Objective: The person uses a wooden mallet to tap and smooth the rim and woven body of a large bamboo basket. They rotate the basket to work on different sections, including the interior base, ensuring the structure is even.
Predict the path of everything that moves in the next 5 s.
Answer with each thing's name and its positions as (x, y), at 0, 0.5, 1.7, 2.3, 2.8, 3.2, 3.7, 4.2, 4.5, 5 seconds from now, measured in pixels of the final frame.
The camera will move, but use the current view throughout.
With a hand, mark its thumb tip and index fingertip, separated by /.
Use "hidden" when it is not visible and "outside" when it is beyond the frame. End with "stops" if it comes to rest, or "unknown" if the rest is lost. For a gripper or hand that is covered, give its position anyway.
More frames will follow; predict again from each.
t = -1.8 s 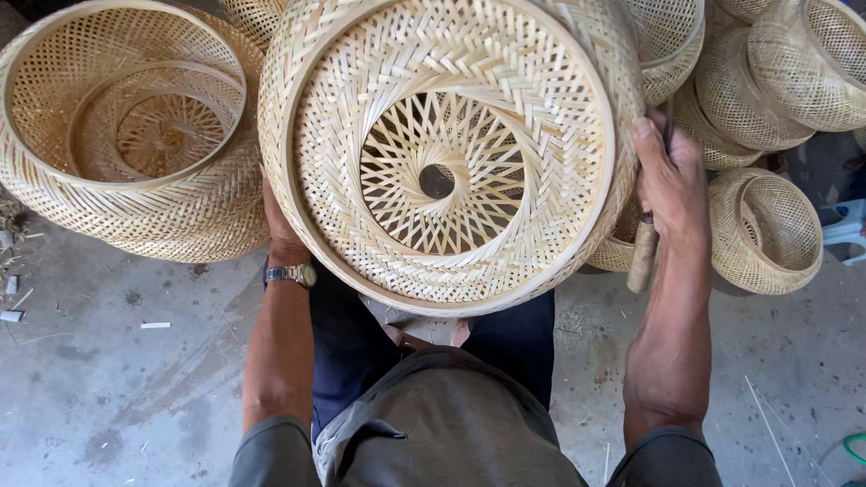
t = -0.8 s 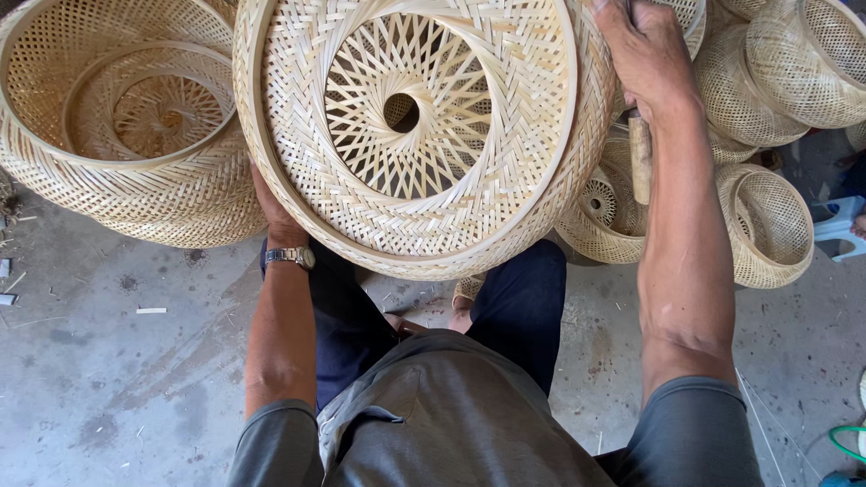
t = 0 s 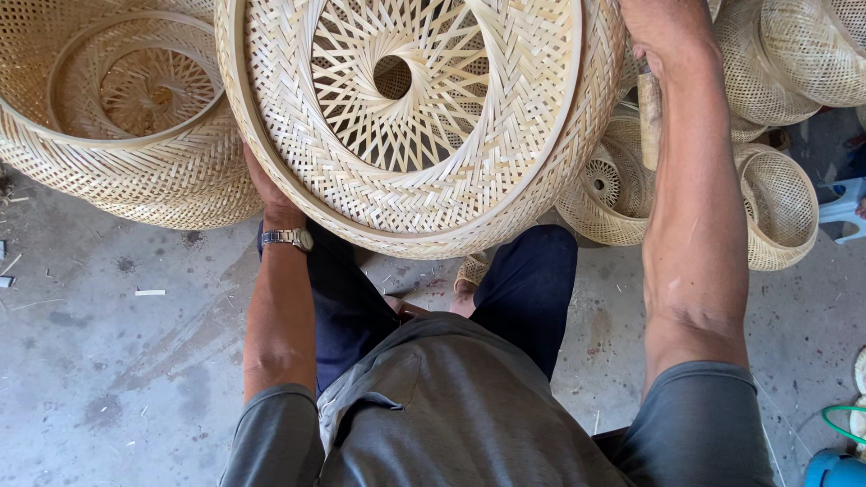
large woven bamboo basket: (409, 81) (397, 78) (406, 85) (466, 144) (462, 156) (474, 157) stops
wooden-handled knife tool: (649, 97) (642, 102) (642, 138) (634, 252) (659, 245) (707, 266) (714, 259) (704, 280) (714, 282) (705, 279)
left hand: (245, 134)/(271, 107) (237, 143)/(254, 112) (254, 140)/(263, 114) (286, 126)/(321, 110) (297, 125)/(335, 116) (300, 130)/(336, 120) stops
right hand: outside/(618, 9) outside (610, 4)/outside (640, 158)/(622, 171) (675, 184)/(688, 163) (601, 217)/(612, 162) (602, 201)/(592, 154) (611, 208)/(608, 173) (595, 233)/(592, 180) (602, 219)/(580, 178)

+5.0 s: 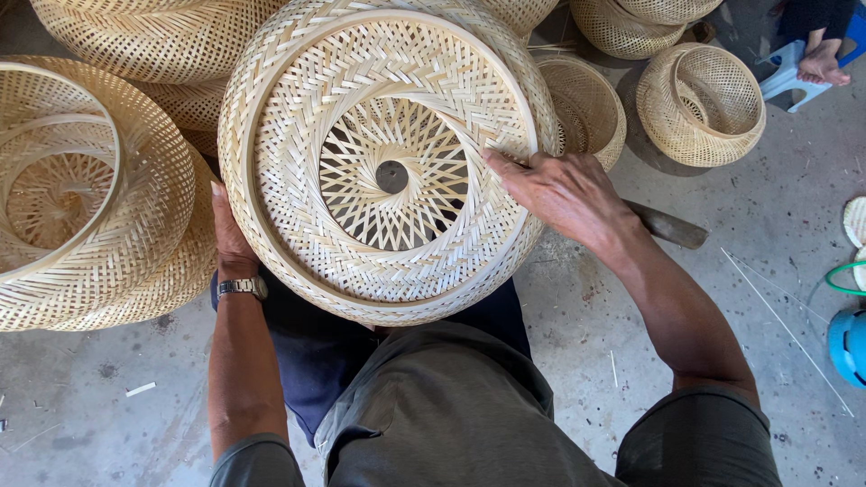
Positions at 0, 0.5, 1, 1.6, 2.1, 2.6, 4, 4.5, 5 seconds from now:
large woven bamboo basket: (388, 160) (388, 158) (398, 156) stops
wooden-handled knife tool: (631, 212) (616, 247) (592, 290) (542, 330) (608, 250) (514, 211) (512, 190) stops
left hand: (210, 185)/(249, 165) (210, 184)/(249, 162) (216, 180)/(259, 165) (222, 186)/(260, 166) (222, 185)/(259, 164) (228, 185)/(263, 169) stops
right hand: (521, 183)/(487, 151) (510, 225)/(477, 206) (611, 220)/(583, 236) (530, 268)/(520, 264) (658, 195)/(623, 184) (407, 210)/(385, 152) (403, 195)/(368, 150) (403, 188)/(370, 162) (402, 184)/(376, 161)

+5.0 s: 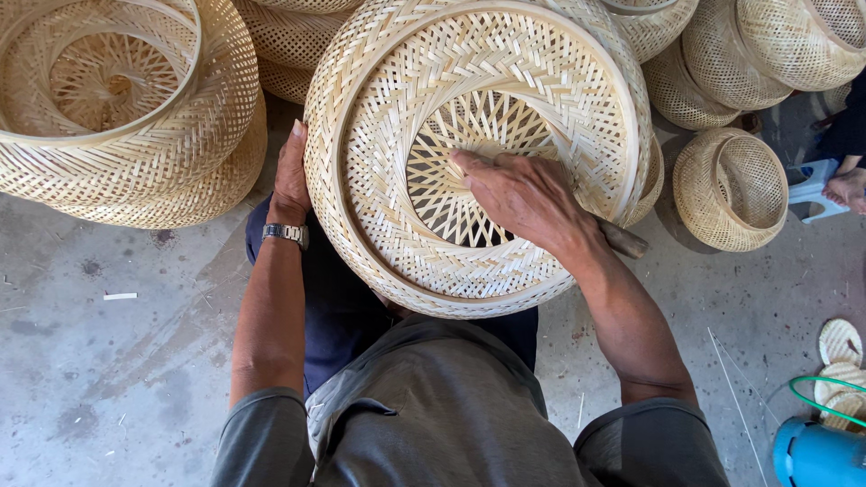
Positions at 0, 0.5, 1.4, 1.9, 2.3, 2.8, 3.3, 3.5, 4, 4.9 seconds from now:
wooden-handled knife tool: (582, 222) (579, 221) (570, 219) (557, 228) (556, 241) (574, 227) (542, 245) (521, 275) (562, 227) (560, 237)
right hand: (478, 179)/(461, 150) (473, 181)/(453, 139) (461, 187)/(445, 132) (452, 199)/(439, 176) (446, 214)/(432, 172) (462, 193)/(449, 145) (440, 227)/(419, 201) (410, 279)/(372, 265) (455, 187)/(449, 131) (482, 193)/(447, 160)

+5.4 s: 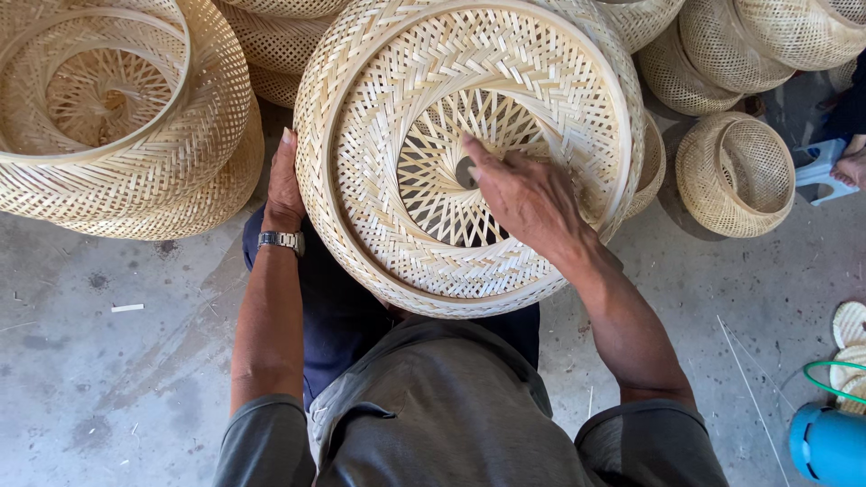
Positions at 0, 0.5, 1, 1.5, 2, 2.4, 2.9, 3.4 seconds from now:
wooden-handled knife tool: (571, 230) (540, 295) (568, 236) (585, 219) (578, 227) (568, 228) (583, 216) (588, 180)
right hand: (480, 172)/(469, 135) (426, 285)/(398, 252) (458, 205)/(454, 150) (463, 202)/(446, 146) (458, 199)/(444, 148) (466, 192)/(446, 158) (474, 193)/(448, 163) (475, 194)/(434, 157)

